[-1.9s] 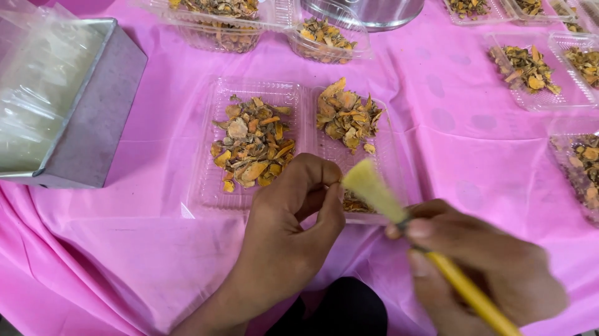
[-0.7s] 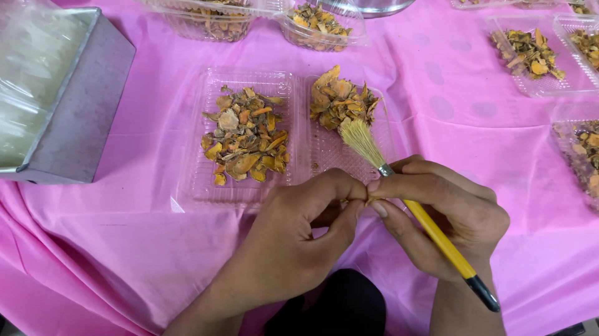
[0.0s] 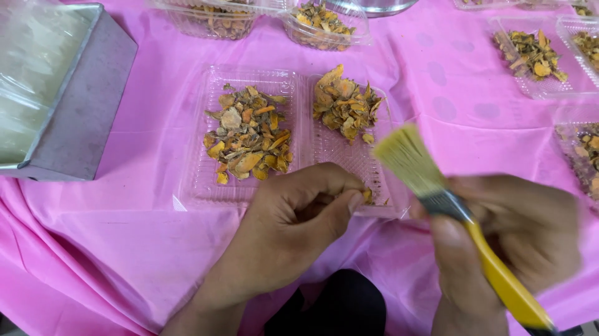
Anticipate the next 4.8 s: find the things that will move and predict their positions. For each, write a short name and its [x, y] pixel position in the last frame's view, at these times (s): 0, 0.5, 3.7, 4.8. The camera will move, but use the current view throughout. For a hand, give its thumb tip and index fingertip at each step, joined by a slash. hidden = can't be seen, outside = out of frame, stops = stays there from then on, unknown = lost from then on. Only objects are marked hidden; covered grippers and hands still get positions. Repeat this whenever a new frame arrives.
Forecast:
yellow-handled paintbrush: [475, 238] [453, 253] [378, 175] [390, 169]
small dried turmeric piece: [366, 194] [348, 173] hidden hidden
left hand: [358, 198]/[357, 217] [343, 180]/[352, 187] [345, 232]/[349, 215] [336, 216]/[324, 210]
right hand: [436, 210]/[460, 183] [414, 229]/[417, 211] [351, 197]/[328, 182] [357, 183]/[347, 181]

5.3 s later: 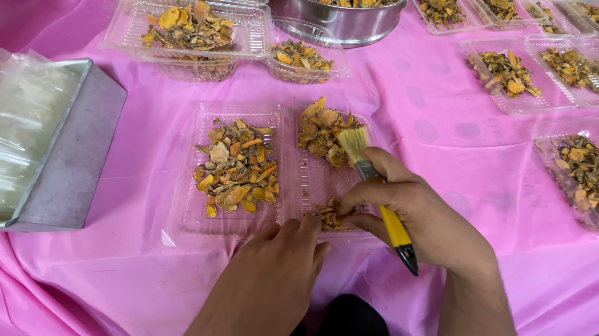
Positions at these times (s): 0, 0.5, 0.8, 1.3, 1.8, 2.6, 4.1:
yellow-handled paintbrush: [380, 201] [375, 202] [402, 195] [451, 224] [412, 266] [449, 270] [472, 273]
small dried turmeric piece: hidden hidden [340, 205] [321, 204] [302, 194] [310, 200] [319, 213]
left hand: [326, 251]/[311, 241] [323, 250]/[310, 243] [340, 234]/[338, 231] [320, 220]/[317, 228] [303, 210]/[298, 221] [307, 215]/[304, 223] [314, 225]/[303, 241]
right hand: [347, 221]/[339, 214] [341, 221]/[330, 212] [349, 212]/[349, 199] [407, 203]/[429, 164] [377, 246]/[376, 230] [399, 241]/[405, 215] [431, 252]/[453, 213]

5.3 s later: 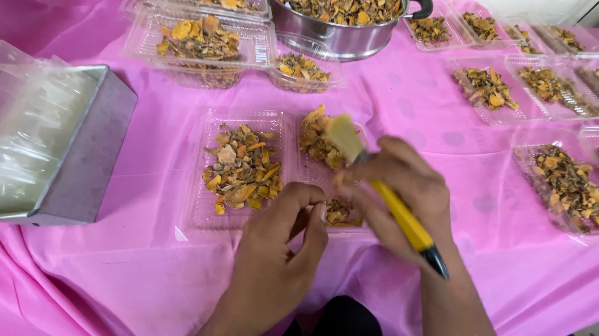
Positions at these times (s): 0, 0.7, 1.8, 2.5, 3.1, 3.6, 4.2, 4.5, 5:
yellow-handled paintbrush: [387, 196] [380, 198] [388, 205] [382, 221] [427, 226] [436, 229] [398, 262] [432, 242] [380, 234]
small dried turmeric piece: hidden hidden [331, 205] [328, 208] [324, 203] [327, 204] [306, 194] [324, 205] [333, 218]
left hand: [321, 216]/[323, 217] [316, 244]/[324, 246] [326, 214]/[328, 216] [323, 224]/[326, 219] [322, 220]/[318, 213] [323, 231]/[321, 220] [305, 209]/[303, 207] [318, 227]/[318, 218] [327, 223]/[325, 228]
right hand: [343, 184]/[347, 176] [345, 223]/[329, 201] [336, 211]/[338, 194] [336, 214]/[339, 199] [392, 202]/[392, 180] [401, 201]/[389, 189] [363, 231]/[360, 219] [395, 208]/[388, 198] [344, 214]/[342, 203]

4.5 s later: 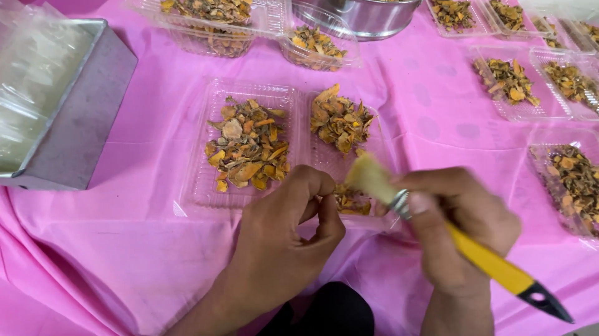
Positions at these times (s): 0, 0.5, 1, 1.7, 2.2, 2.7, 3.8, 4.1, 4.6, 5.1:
yellow-handled paintbrush: [456, 237] [399, 225] [421, 215] [441, 263] [455, 251] [396, 191] [399, 190] [412, 186] [423, 203] [461, 230]
small dried turmeric piece: [339, 189] [348, 205] [361, 199] [337, 186] [338, 184] hidden hidden hidden hidden hidden
thin dried turmeric sliver: hidden hidden hidden hidden hidden hidden hidden [345, 184] [359, 194] [342, 186]
left hand: [330, 213]/[332, 203] [341, 209]/[338, 214] [352, 217]/[362, 198] [330, 205]/[330, 202] [329, 202]/[330, 199] [330, 197]/[329, 201] [302, 198]/[311, 198] [337, 199]/[339, 190] [351, 206]/[350, 210] [336, 198]/[338, 203]
right hand: [417, 198]/[409, 187] [361, 201]/[360, 188] [368, 207]/[362, 194] [386, 224]/[394, 209] [402, 219]/[406, 200] [353, 165]/[350, 163] [362, 202]/[356, 205] [365, 199]/[351, 185] [364, 201]/[358, 186] [420, 195]/[421, 166]

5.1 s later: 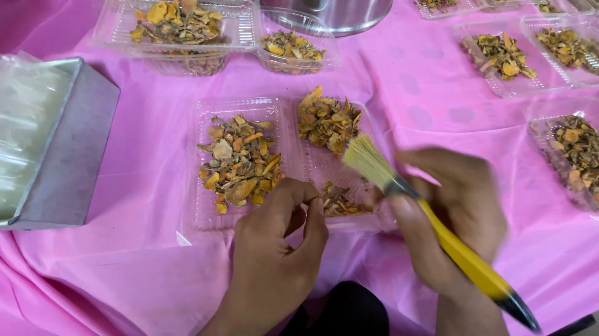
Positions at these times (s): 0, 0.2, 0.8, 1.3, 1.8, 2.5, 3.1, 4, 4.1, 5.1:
yellow-handled paintbrush: [442, 232] [419, 259] [379, 239] [402, 248] [420, 276] [363, 117] [383, 177] [444, 230] [447, 271] [453, 260]
thin dried turmeric sliver: [322, 196] [316, 197] [335, 217] [345, 222] [320, 204] hidden hidden hidden hidden hidden
thin dried turmeric sliver: hidden hidden hidden hidden hidden hidden hidden [326, 193] [327, 193] [332, 207]
left hand: [318, 209]/[319, 214] [315, 209]/[320, 211] [332, 225]/[331, 237] [337, 237]/[336, 240] [316, 216]/[316, 225] [307, 217]/[316, 223] [303, 224]/[320, 217] [321, 211]/[327, 213] [323, 212]/[328, 214] [327, 217]/[332, 222]
right hand: [397, 200]/[398, 168] [379, 232]/[377, 215] [343, 219]/[348, 208] [352, 225]/[353, 206] [377, 246]/[384, 224] [330, 111]/[323, 110] [380, 182]/[356, 183] [410, 198]/[423, 163] [401, 237]/[418, 205] [413, 229]/[401, 210]

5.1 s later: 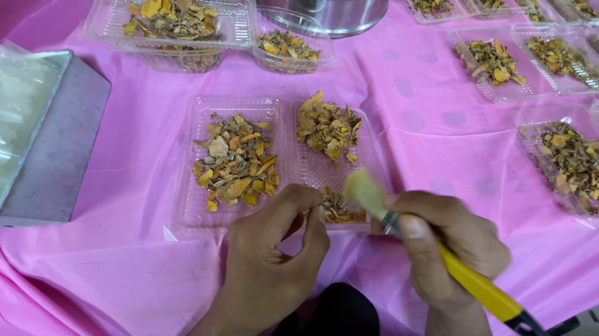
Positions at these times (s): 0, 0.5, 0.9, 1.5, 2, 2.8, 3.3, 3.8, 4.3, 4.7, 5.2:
yellow-handled paintbrush: [443, 257] [392, 233] [397, 235] [427, 252] [378, 211] [356, 184] [358, 182] [384, 180] [380, 180] [405, 218] [402, 225]
thin dried turmeric sliver: [324, 203] [338, 208] [345, 209] [315, 191] [329, 186] hidden hidden hidden hidden hidden hidden
left hand: [318, 214]/[323, 219] [336, 219]/[340, 225] [341, 218]/[348, 209] [305, 200]/[313, 203] [317, 204]/[323, 198] [290, 219]/[308, 194] [300, 208]/[308, 202] [316, 202]/[312, 193] [319, 202]/[317, 200] [339, 213]/[346, 203] [332, 208]/[332, 224]
right hand: [404, 226]/[392, 208] [348, 212]/[355, 196] [360, 212]/[351, 202] [382, 230]/[390, 210] [331, 192]/[329, 180] [332, 198]/[306, 182] [336, 193]/[309, 182] [346, 187]/[333, 177] [350, 180]/[342, 171] [350, 203]/[357, 191] [351, 212]/[354, 201]

